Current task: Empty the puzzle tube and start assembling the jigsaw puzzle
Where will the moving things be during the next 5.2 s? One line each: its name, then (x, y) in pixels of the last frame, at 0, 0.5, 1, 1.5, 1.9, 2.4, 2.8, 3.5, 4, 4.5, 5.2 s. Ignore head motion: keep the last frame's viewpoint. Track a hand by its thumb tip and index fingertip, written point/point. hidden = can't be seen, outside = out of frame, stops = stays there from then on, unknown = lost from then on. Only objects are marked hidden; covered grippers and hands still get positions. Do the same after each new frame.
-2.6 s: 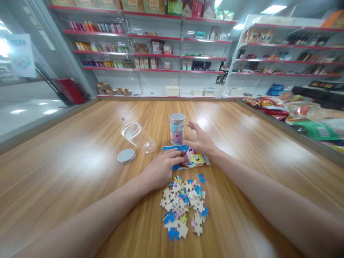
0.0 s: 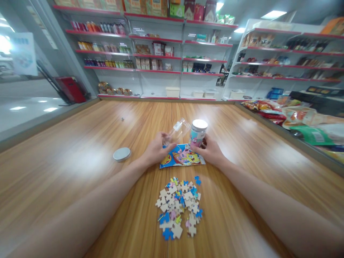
clear plastic tube: (175, 133) (162, 134) (158, 132) stops
left hand: (175, 143)/(168, 136) (166, 148)/(162, 141) (165, 146)/(159, 138) (158, 137)/(150, 127) (183, 173)/(193, 160) (181, 174)/(188, 166) (175, 158)/(180, 158) (140, 132)/(140, 139) (142, 136)/(139, 148) (182, 209)/(189, 186) (181, 202)/(188, 188)
right hand: (192, 147)/(195, 139) (194, 146)/(198, 139) (194, 146)/(201, 135) (197, 147)/(202, 132) (194, 145)/(198, 137) (195, 142)/(201, 135) (196, 143)/(202, 131) (200, 144)/(205, 128) (214, 142)/(219, 141) (192, 198)/(188, 180) (191, 199)/(189, 196)

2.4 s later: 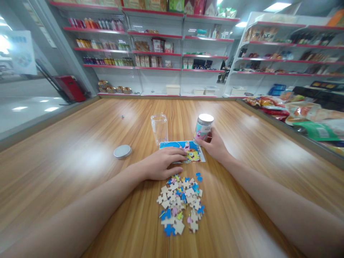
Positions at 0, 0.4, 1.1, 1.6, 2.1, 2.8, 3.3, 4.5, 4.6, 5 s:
pile of jigsaw puzzle pieces: (181, 203) (181, 203) (181, 203) (181, 203) (183, 201) (185, 197) (180, 200) (182, 204) stops
left hand: (182, 171)/(189, 163) (175, 155)/(181, 155) (140, 129)/(140, 136) (142, 133)/(139, 145) (183, 205)/(190, 182) (183, 199)/(190, 185) (177, 177)/(180, 179) (178, 192)/(186, 190) (178, 196)/(186, 192) (179, 195)/(185, 192)
right hand: (196, 139)/(202, 132) (197, 140)/(203, 128) (201, 141)/(207, 125) (216, 139)/(220, 138) (194, 194)/(190, 177) (192, 195)/(191, 193) (187, 180)/(187, 181) (197, 206)/(189, 197) (194, 206)/(190, 197) (194, 203)/(187, 197)

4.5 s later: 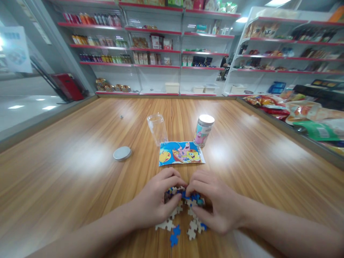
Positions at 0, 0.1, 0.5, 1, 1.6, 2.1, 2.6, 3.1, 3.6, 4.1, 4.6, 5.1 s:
pile of jigsaw puzzle pieces: (183, 207) (183, 208) (183, 209) (179, 213) (180, 214) (182, 215) (185, 215) (180, 215) (178, 213) (179, 211) stops
left hand: (179, 195)/(187, 192) (179, 198)/(187, 195) (180, 197)/(186, 195) (172, 187)/(183, 188) (173, 199)/(186, 192) (176, 203)/(183, 199) (183, 211)/(185, 200) (181, 190)/(182, 192) (179, 180)/(173, 187) (173, 171)/(169, 178) (169, 183)/(178, 182) (178, 191)/(182, 187)
right hand: (198, 209)/(190, 200) (195, 209)/(191, 200) (195, 205)/(189, 200) (191, 218)/(179, 199) (189, 208)/(185, 205) (189, 210)/(190, 209) (192, 184)/(191, 190) (193, 196)/(191, 194) (194, 215)/(192, 210) (189, 206)/(192, 206) (199, 187)/(194, 183) (197, 187)/(194, 185)

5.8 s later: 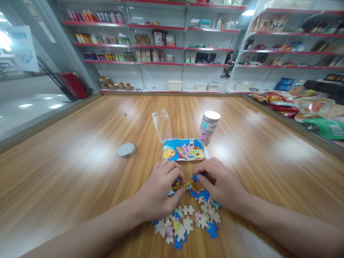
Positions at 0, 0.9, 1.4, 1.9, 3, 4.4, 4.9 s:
left hand: (182, 187)/(182, 185) (180, 187)/(181, 185) (178, 185)/(184, 184) (181, 210)/(187, 201) (174, 204)/(184, 207) (180, 185)/(181, 188) (180, 184)/(186, 184)
right hand: (201, 175)/(197, 177) (197, 185)/(192, 184) (197, 195)/(192, 192) (194, 207)/(194, 204) (193, 221)/(193, 212) (199, 177)/(199, 180) (200, 175)/(200, 181)

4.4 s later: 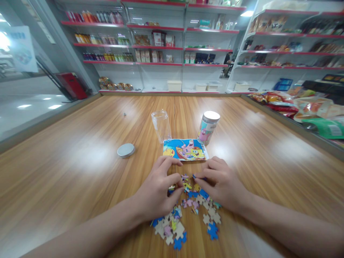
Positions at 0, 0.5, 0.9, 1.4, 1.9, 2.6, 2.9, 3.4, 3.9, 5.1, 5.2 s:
pile of jigsaw puzzle pieces: (186, 206) (186, 206) (186, 207) (186, 207) (186, 207) (192, 207) stops
left hand: (180, 185)/(181, 188) (180, 184)/(186, 184) (179, 185)/(185, 187) (180, 188)/(187, 191) (181, 184)/(188, 183) (188, 205)/(197, 195) (189, 212)/(199, 200) (189, 213)/(196, 204) (188, 206)/(192, 199) stops
right hand: (199, 177)/(198, 180) (199, 175)/(200, 181) (195, 194)/(189, 189) (198, 192)/(192, 189) (207, 191)/(200, 186) (211, 201)/(210, 191) (211, 193)/(211, 185) (216, 190)/(212, 188) (215, 191)/(215, 189) (210, 184)/(216, 184) (209, 185)/(216, 185)

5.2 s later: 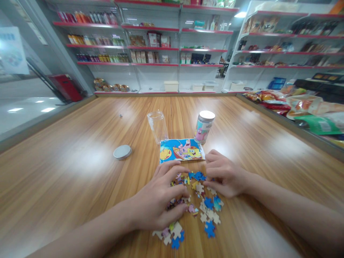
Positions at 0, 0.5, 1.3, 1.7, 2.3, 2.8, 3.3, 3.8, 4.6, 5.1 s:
left hand: (185, 205)/(187, 200) (185, 200)/(189, 196) (181, 192)/(183, 196) (178, 193)/(186, 191) (177, 196)/(184, 197) (178, 196)/(188, 197) (181, 193)/(189, 191) (185, 222)/(199, 211) (186, 231)/(201, 201) (186, 227)/(201, 197)
right hand: (206, 183)/(213, 184) (203, 195)/(201, 193) (210, 188)/(210, 187) (212, 195)/(213, 192) (209, 193)/(204, 187) (211, 190)/(209, 186) (217, 192)/(208, 193) (209, 208)/(203, 206) (210, 178)/(205, 181) (205, 184)/(197, 180)

